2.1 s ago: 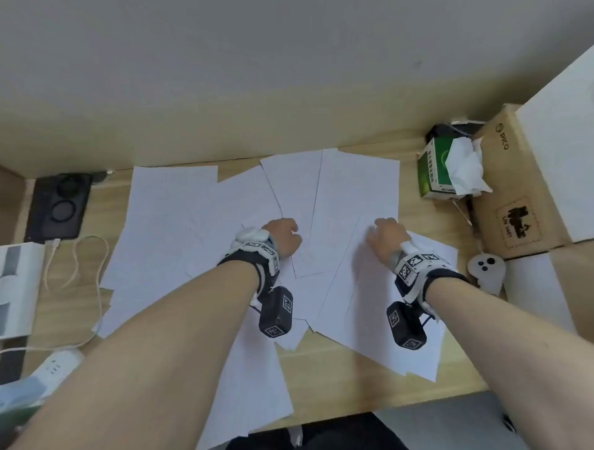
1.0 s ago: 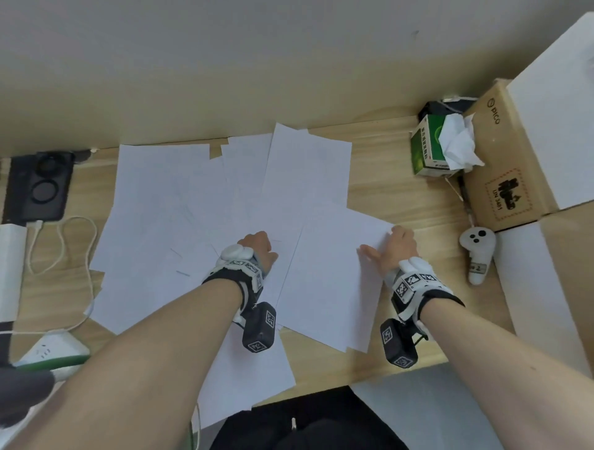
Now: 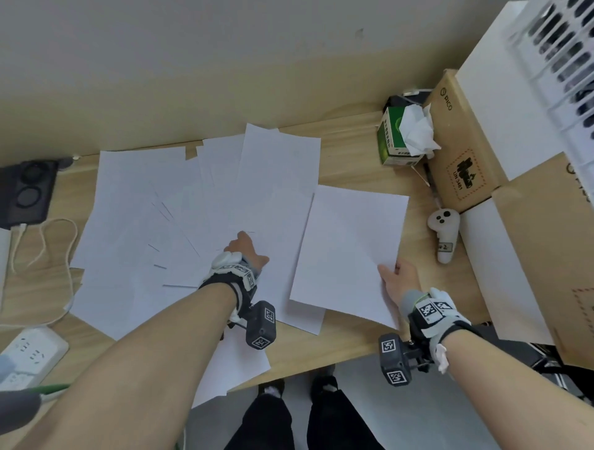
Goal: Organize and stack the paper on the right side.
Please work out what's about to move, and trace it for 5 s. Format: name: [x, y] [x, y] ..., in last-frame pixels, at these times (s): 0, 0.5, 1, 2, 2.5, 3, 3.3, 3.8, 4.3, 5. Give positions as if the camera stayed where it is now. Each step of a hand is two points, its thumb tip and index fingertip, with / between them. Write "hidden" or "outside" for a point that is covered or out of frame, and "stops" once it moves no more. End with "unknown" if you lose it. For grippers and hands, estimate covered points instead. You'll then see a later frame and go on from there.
bunch of white paper sheets: [351, 252] [308, 268] [320, 253] [330, 190] [367, 262] stops
bunch of white paper sheets: [278, 184] [278, 184] [278, 184] [278, 184] [278, 184] [278, 184] [278, 184] [253, 155] [263, 160] [254, 168]
left hand: [265, 259]/[250, 250] [259, 258]/[264, 261] [289, 267]/[292, 260] [301, 194]/[300, 191] [329, 268]/[331, 265] [292, 236]/[288, 242] [235, 200]/[225, 193] [217, 185]/[217, 192] [231, 200]/[215, 196] [227, 175]/[233, 189]
right hand: [382, 266]/[381, 267] [345, 267]/[348, 273] [352, 252]/[363, 249] [370, 186]/[369, 184] [403, 252]/[402, 256] [361, 228]/[369, 206] [316, 187]/[321, 189] [290, 159]/[293, 164] [297, 161]/[303, 169] [288, 171]/[298, 170]

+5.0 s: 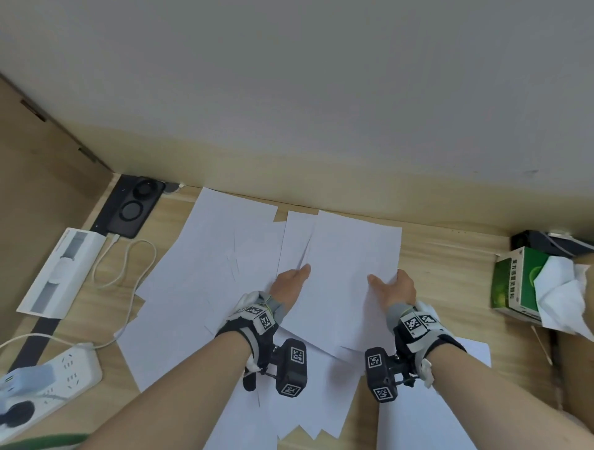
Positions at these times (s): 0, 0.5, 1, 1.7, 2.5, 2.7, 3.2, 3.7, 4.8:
bunch of white paper sheets: [343, 283] [341, 264] [329, 280] [324, 264] [357, 308] [422, 377] [436, 430] [434, 403] [456, 279]
left hand: [308, 264]/[308, 276] [294, 284]/[304, 265] [285, 278]/[278, 266] [280, 281]/[292, 267] [317, 317]/[320, 305] [379, 373]/[380, 370] [383, 411]/[381, 411] [387, 386]/[391, 384] [409, 289]/[404, 277]
right hand: [375, 278]/[385, 279] [368, 270]/[374, 274] [358, 279]/[367, 285] [349, 268]/[361, 264] [392, 319]/[395, 311] [456, 386]/[458, 385] [472, 440]/[488, 427] [472, 399]/[473, 394] [483, 299]/[489, 284]

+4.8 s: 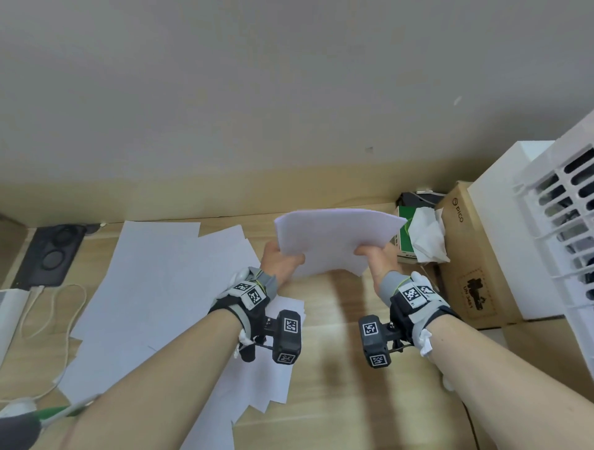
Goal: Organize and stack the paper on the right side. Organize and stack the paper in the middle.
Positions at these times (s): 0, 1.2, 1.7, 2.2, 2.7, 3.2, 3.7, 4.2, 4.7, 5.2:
bunch of white paper sheets: [336, 241] [336, 261] stops
bunch of white paper sheets: hidden hidden [243, 327] [232, 331] [245, 315] [216, 357] [219, 343] [232, 346] [213, 360] [218, 358]
left hand: [302, 259]/[300, 251] [291, 249]/[296, 246] [198, 310]/[207, 306] [187, 337]/[183, 326] [167, 358]/[156, 368] [167, 347]/[166, 357] [161, 325]/[157, 340] [162, 325]/[155, 309] [168, 352]/[168, 334] [183, 360]/[192, 352]
right hand: [359, 251]/[362, 239] [359, 250]/[372, 240] [291, 286]/[285, 280] [269, 303]/[271, 300] [293, 292]/[291, 289] [273, 317]/[271, 318] [286, 313]/[285, 309] [280, 328]/[277, 325] [268, 350]/[262, 345] [265, 343]/[275, 333]

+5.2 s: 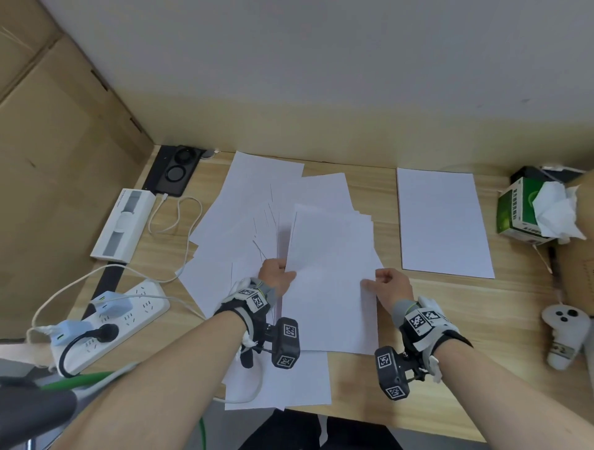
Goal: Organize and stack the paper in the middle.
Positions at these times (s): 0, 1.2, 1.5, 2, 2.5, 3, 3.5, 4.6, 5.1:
bunch of white paper sheets: [329, 280] [334, 275] [336, 265] [332, 225] [332, 236] [330, 245] [335, 264] [364, 182] [363, 200]
left hand: [293, 276]/[300, 271] [302, 265]/[301, 264] [297, 266]/[302, 268] [278, 231]/[273, 227] [274, 243]/[277, 243] [283, 252]/[284, 244] [299, 260]/[287, 243] [321, 198]/[319, 179] [329, 204]/[331, 186]
right hand: [365, 281]/[374, 275] [370, 274]/[374, 279] [368, 259]/[377, 256] [364, 222]/[366, 227] [371, 231]/[375, 233] [372, 248]/[371, 252] [372, 269]/[373, 259] [394, 217]/[396, 205] [396, 215]/[398, 202]

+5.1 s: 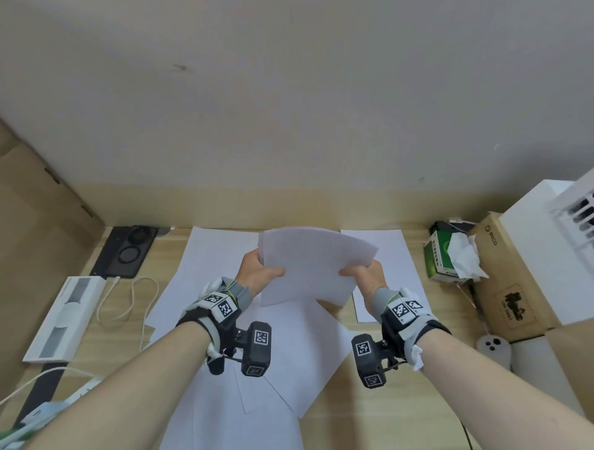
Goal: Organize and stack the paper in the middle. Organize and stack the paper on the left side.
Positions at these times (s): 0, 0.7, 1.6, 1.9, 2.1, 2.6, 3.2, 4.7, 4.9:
bunch of white paper sheets: [313, 265] [356, 259] [386, 268] stops
bunch of white paper sheets: hidden hidden [307, 299] [307, 299] [307, 299] [279, 333] [301, 332] [308, 314] [307, 312]
left hand: [284, 272]/[284, 255] [333, 257]/[330, 253] [359, 268]/[360, 268] [347, 271]/[344, 264] [324, 280]/[324, 275] [230, 359]/[224, 352] [237, 345]/[229, 333] [253, 348]/[253, 343] [253, 341]/[253, 341]
right hand: [343, 275]/[342, 263] [380, 269]/[380, 265] [414, 267]/[412, 256] [409, 268]/[411, 253] [393, 274]/[389, 262] [317, 319]/[319, 312] [346, 320]/[347, 332] [343, 315]/[345, 319] [341, 312]/[343, 317]

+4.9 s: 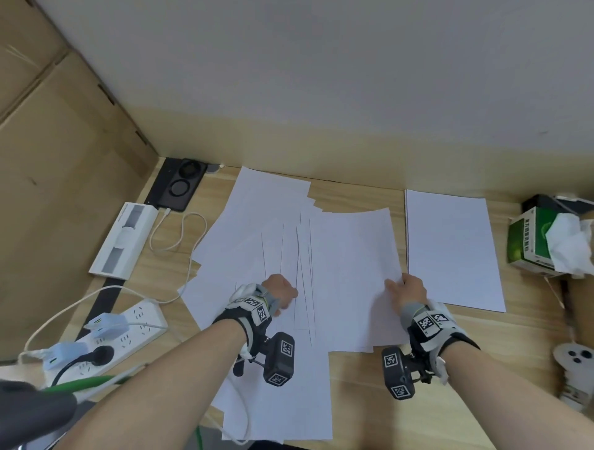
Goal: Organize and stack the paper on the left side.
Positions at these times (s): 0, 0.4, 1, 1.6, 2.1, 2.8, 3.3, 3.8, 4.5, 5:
bunch of white paper sheets: [355, 280] [346, 283] [367, 223] [356, 245] [343, 288] [325, 287] [314, 288] [319, 299] [372, 236] [373, 236]
left hand: [292, 298]/[293, 299] [311, 292]/[307, 293] [326, 221]/[324, 209] [331, 230]/[328, 225] [285, 274]/[275, 261] [291, 289]/[297, 282] [266, 292]/[257, 277] [288, 300]/[286, 295] [334, 231]/[334, 219] [332, 247]/[338, 233]
right hand: [391, 286]/[392, 291] [378, 290]/[378, 294] [395, 233]/[399, 215] [375, 240]/[382, 226] [367, 281]/[370, 282] [349, 281]/[363, 276] [349, 270]/[351, 275] [354, 284]/[353, 280] [393, 238]/[394, 224] [395, 247]/[399, 234]

